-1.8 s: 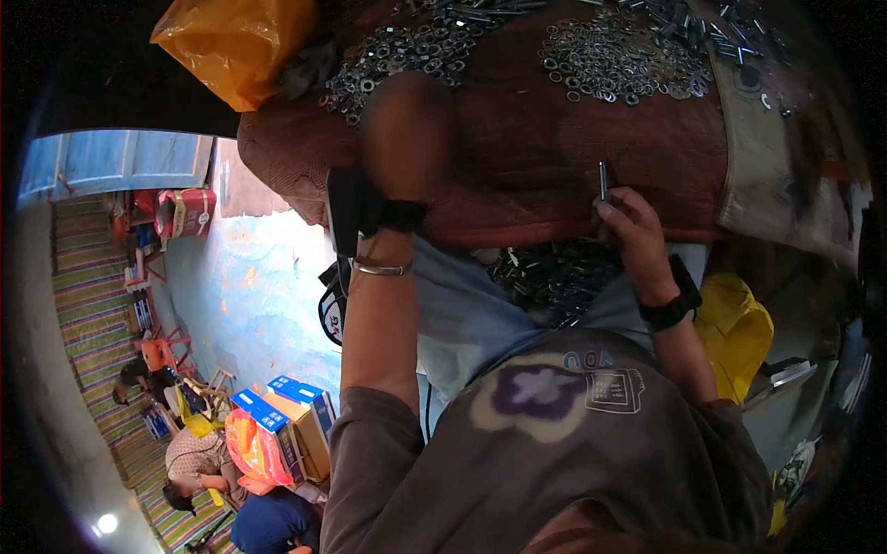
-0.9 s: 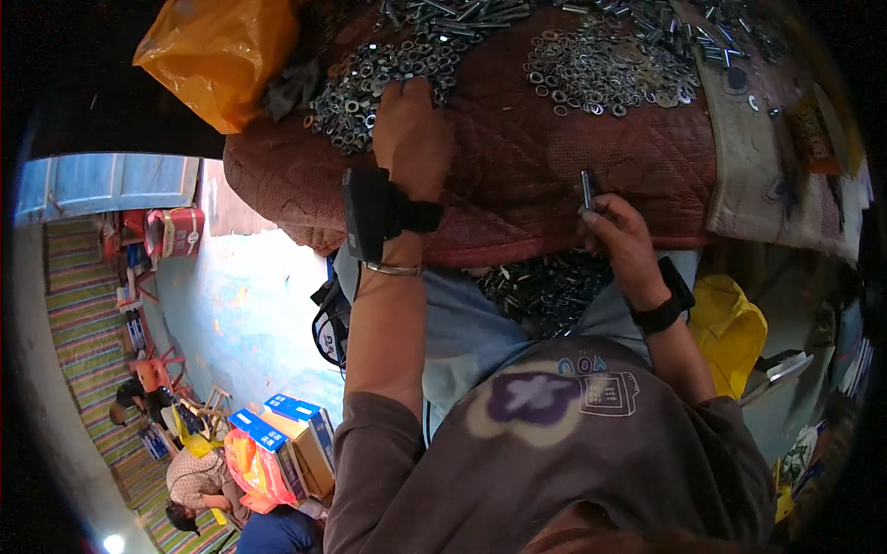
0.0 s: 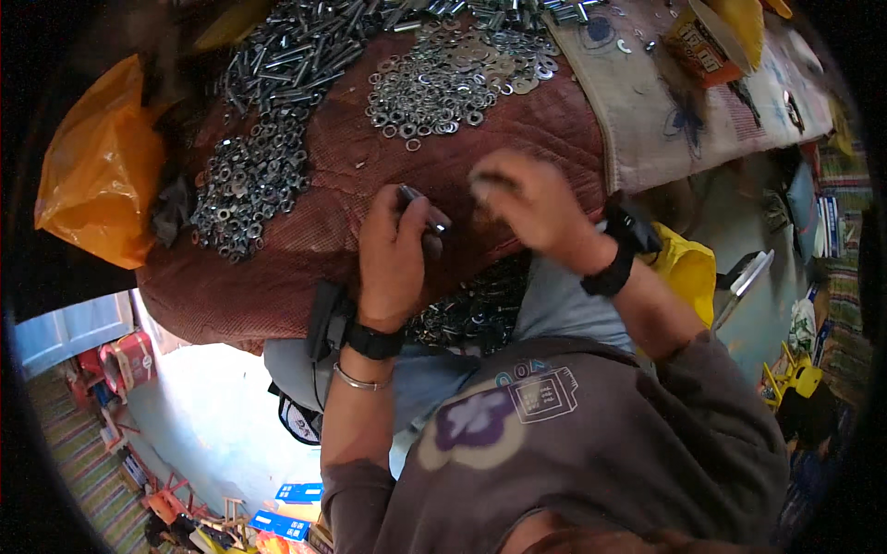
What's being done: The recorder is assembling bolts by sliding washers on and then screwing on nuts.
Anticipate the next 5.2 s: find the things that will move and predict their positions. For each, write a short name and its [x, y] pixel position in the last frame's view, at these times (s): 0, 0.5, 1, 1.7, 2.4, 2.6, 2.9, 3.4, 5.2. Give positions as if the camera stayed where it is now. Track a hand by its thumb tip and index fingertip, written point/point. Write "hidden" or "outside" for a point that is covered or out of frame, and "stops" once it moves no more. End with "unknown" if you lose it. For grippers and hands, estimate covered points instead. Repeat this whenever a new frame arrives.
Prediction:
steel bolt: [421, 206] [440, 192] [455, 184] [441, 176] [400, 171] [404, 164] [426, 174] [426, 180] [401, 166]
flat metal washer: hidden hidden [474, 151] [437, 189] [403, 188] [404, 182] [426, 165] [519, 108] hidden
left hand: [425, 204]/[427, 207] [447, 207]/[451, 206] [459, 208]/[457, 202] [444, 203]/[441, 193] [408, 195]/[397, 174] [402, 198]/[388, 163] [414, 205]/[396, 163] [430, 204]/[427, 185] [404, 184]/[404, 178]
right hand: [481, 195]/[474, 180] [514, 98]/[510, 81] [479, 150]/[473, 145] [467, 205]/[434, 190] [412, 148]/[426, 134] [404, 194]/[423, 185] [425, 180]/[426, 171] [520, 116]/[520, 95] [471, 13]/[464, 5]

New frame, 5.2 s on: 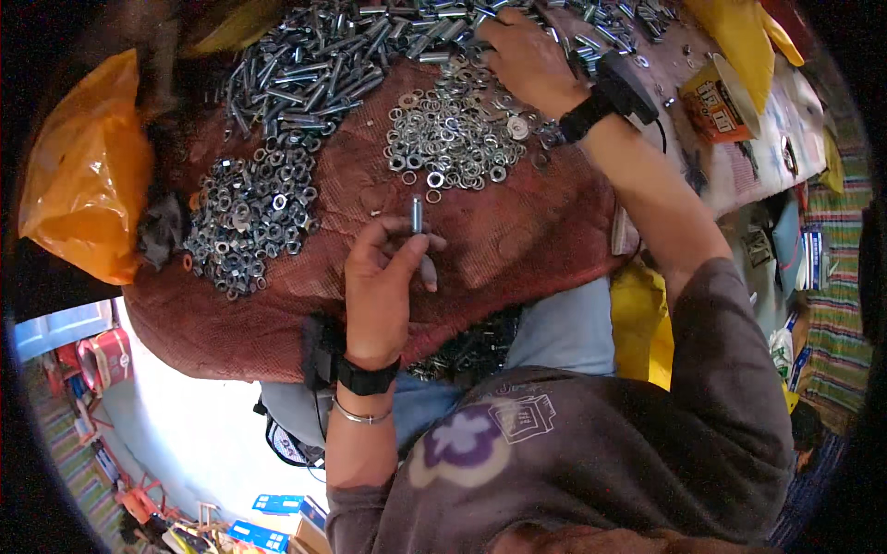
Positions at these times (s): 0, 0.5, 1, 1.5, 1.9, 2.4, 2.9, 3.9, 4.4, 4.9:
steel bolt: [417, 217] [351, 128] [301, 96] [345, 75] [350, 69] [338, 89] [326, 118] [329, 148] [298, 141] [298, 144]
metal sleeve: hidden hidden hidden [360, 125] [329, 118] [340, 122] [299, 138] [347, 146] [323, 145] hidden
left hand: [420, 237]/[419, 230] [363, 153]/[365, 150] [310, 104]/[308, 103] [361, 138]/[347, 130] [322, 130]/[331, 123] [336, 123]/[351, 117] [285, 139]/[301, 131] [328, 141]/[340, 131] [309, 138]/[323, 128] [314, 138]/[320, 127]
right hand: [497, 49]/[490, 39] [389, 107]/[381, 91] [336, 111]/[334, 104] [366, 55]/[358, 58] [379, 39]/[367, 49] [367, 59]/[357, 70] [354, 108]/[347, 98] [359, 156]/[375, 131] [416, 36]/[412, 32] [438, 64]/[441, 56]

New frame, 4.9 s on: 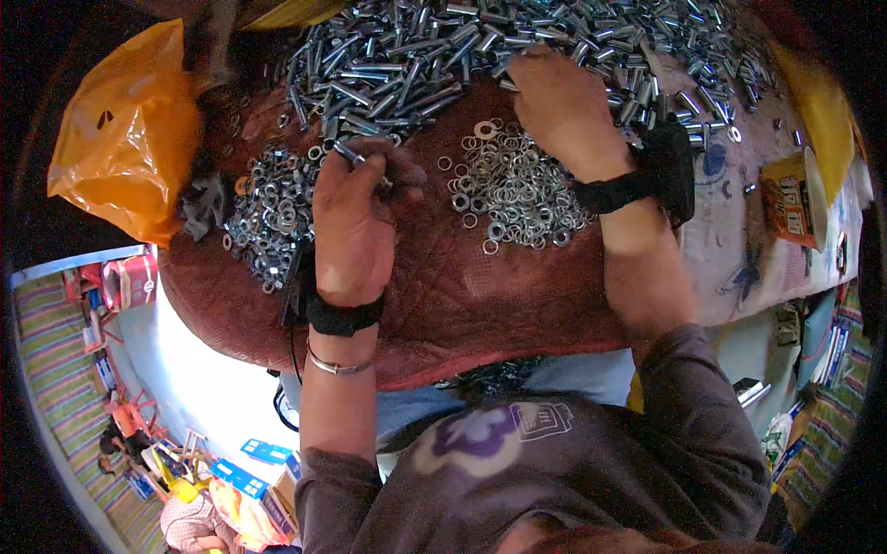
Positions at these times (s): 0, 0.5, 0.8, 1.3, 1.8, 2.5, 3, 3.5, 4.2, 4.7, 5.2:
steel bolt: [355, 157] [311, 102] [364, 124] [386, 124] [410, 125] [332, 127] hidden hidden hidden hidden hidden
steel bolt: hidden hidden [441, 80] [472, 85] [460, 83] [412, 116] [409, 122] [346, 133] hidden hidden hidden
metal sleeve: hidden hidden hidden hidden [436, 118] [378, 115] [403, 121] hidden hidden hidden hidden
steel bolt: hidden hidden hidden hidden hidden hidden hidden hidden [441, 94] [474, 88] hidden
left hand: [373, 153]/[381, 142] [347, 105]/[352, 100] [400, 121]/[401, 119] [459, 138]/[450, 120] [438, 133]/[438, 120] [367, 112]/[362, 118] [396, 123]/[401, 126] [369, 123]/[375, 138] [389, 108]/[376, 94] [374, 90]/[363, 94] [415, 113]/[414, 106]
right hand: [523, 85]/[528, 76] [463, 118]/[445, 99] [464, 96]/[447, 75] [476, 54]/[469, 31] [473, 57]/[473, 42] [437, 124]/[451, 127] [412, 146]/[452, 152] [455, 90]/[464, 89] [469, 97]/[481, 87] [465, 82]/[462, 74] outside

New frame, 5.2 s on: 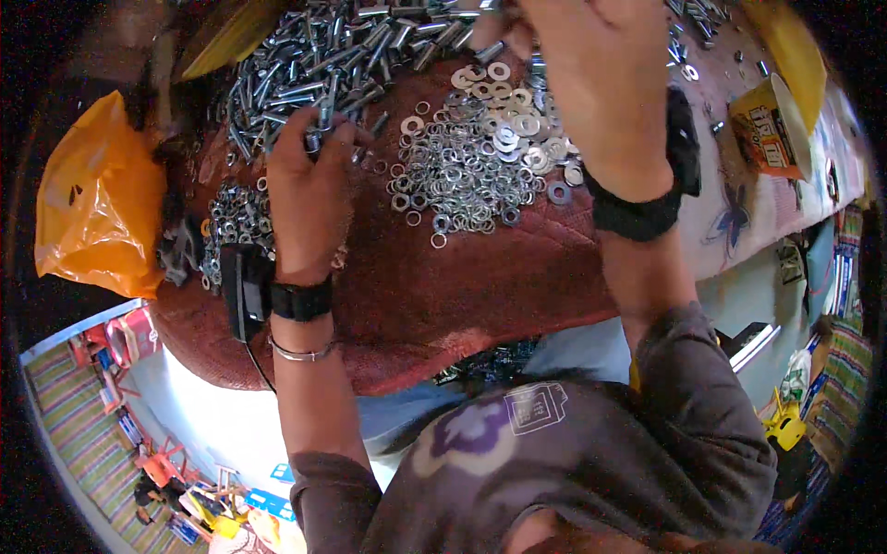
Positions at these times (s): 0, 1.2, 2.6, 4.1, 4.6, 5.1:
steel bolt: hidden [458, 56] [427, 127] hidden hidden hidden
metal sleeve: hidden [431, 62] [413, 124] hidden hidden hidden
steel bolt: hidden hidden hidden hidden [458, 56] [480, 25]
left hand: [340, 126]/[339, 119] [420, 63]/[417, 55] [393, 113]/[389, 113] [361, 150]/[346, 126] [424, 98]/[409, 92] [433, 65]/[414, 68]
right hand: outside [475, 85]/[481, 71] [440, 147]/[448, 115] [435, 128]/[449, 116] [456, 97]/[465, 83] [492, 52]/[486, 50]

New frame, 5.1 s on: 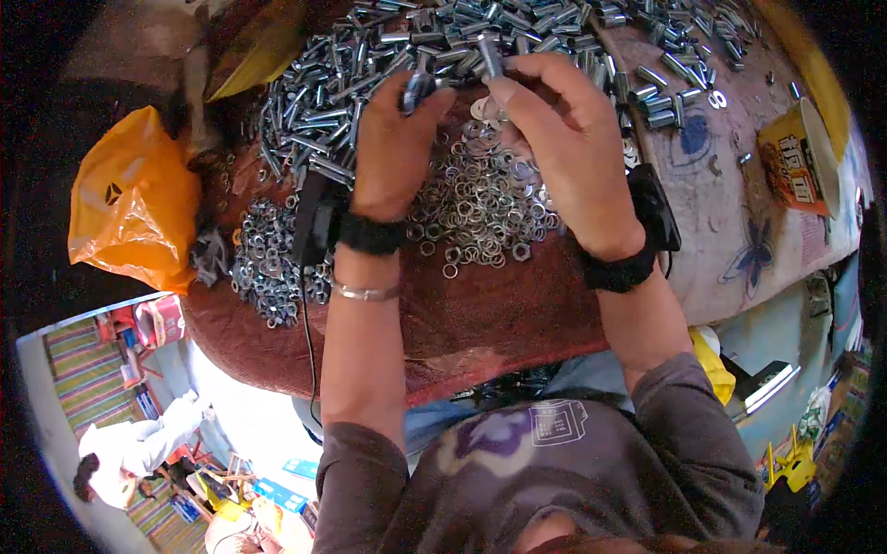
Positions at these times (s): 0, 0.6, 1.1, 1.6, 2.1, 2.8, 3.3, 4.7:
steel bolt: [491, 60] [437, 129] [433, 134] [434, 149] [432, 156] [428, 131] [430, 152] [414, 180]
metal sleeve: hidden [406, 133] [392, 145] [391, 145] [390, 150] [393, 150] [399, 161] [392, 173]
left hand: [453, 95]/[435, 97] [402, 152]/[394, 131] [394, 156]/[383, 141] [389, 153]/[380, 143] [386, 154]/[367, 138] [407, 163]/[384, 146] [413, 167]/[394, 162] [370, 167]/[374, 163]
right hand: [501, 88]/[499, 85] [464, 139]/[463, 127] [468, 143]/[464, 126] [460, 156]/[460, 147] [452, 163]/[453, 147] [464, 139]/[460, 122] [469, 150]/[464, 138] [440, 195]/[435, 174]

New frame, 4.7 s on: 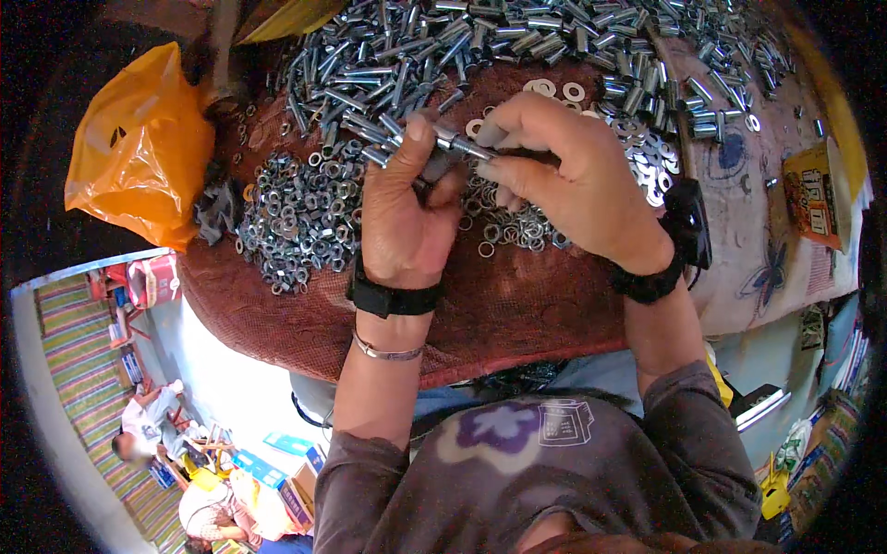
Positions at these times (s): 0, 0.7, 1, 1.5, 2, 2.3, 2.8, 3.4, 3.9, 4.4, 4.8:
metal sleeve: hidden hidden hidden hidden [549, 57] [461, 77] [441, 81] [423, 82] [417, 79] [434, 97] [427, 111]
steel bolt: hidden hidden hidden hidden hidden hidden hidden [476, 69] [476, 45] [419, 96] [407, 102]
left hand: [421, 126]/[423, 125] [387, 121]/[412, 118] [431, 103]/[415, 102] [429, 104]/[414, 103] [416, 91]/[404, 91] [447, 95]/[437, 86] [437, 96]/[428, 89] [418, 95]/[401, 83] [403, 91]/[393, 86] [418, 95]/[410, 90] [409, 95]/[413, 98]
right hand: [495, 166]/[492, 144] [503, 148]/[522, 125] [522, 114]/[538, 110] [562, 74]/[567, 68] [549, 63]/[553, 41] [465, 82]/[462, 64] [482, 84]/[475, 72] [491, 63]/[500, 63] [518, 27]/[515, 29] [455, 92]/[463, 94] [433, 99]/[460, 102]

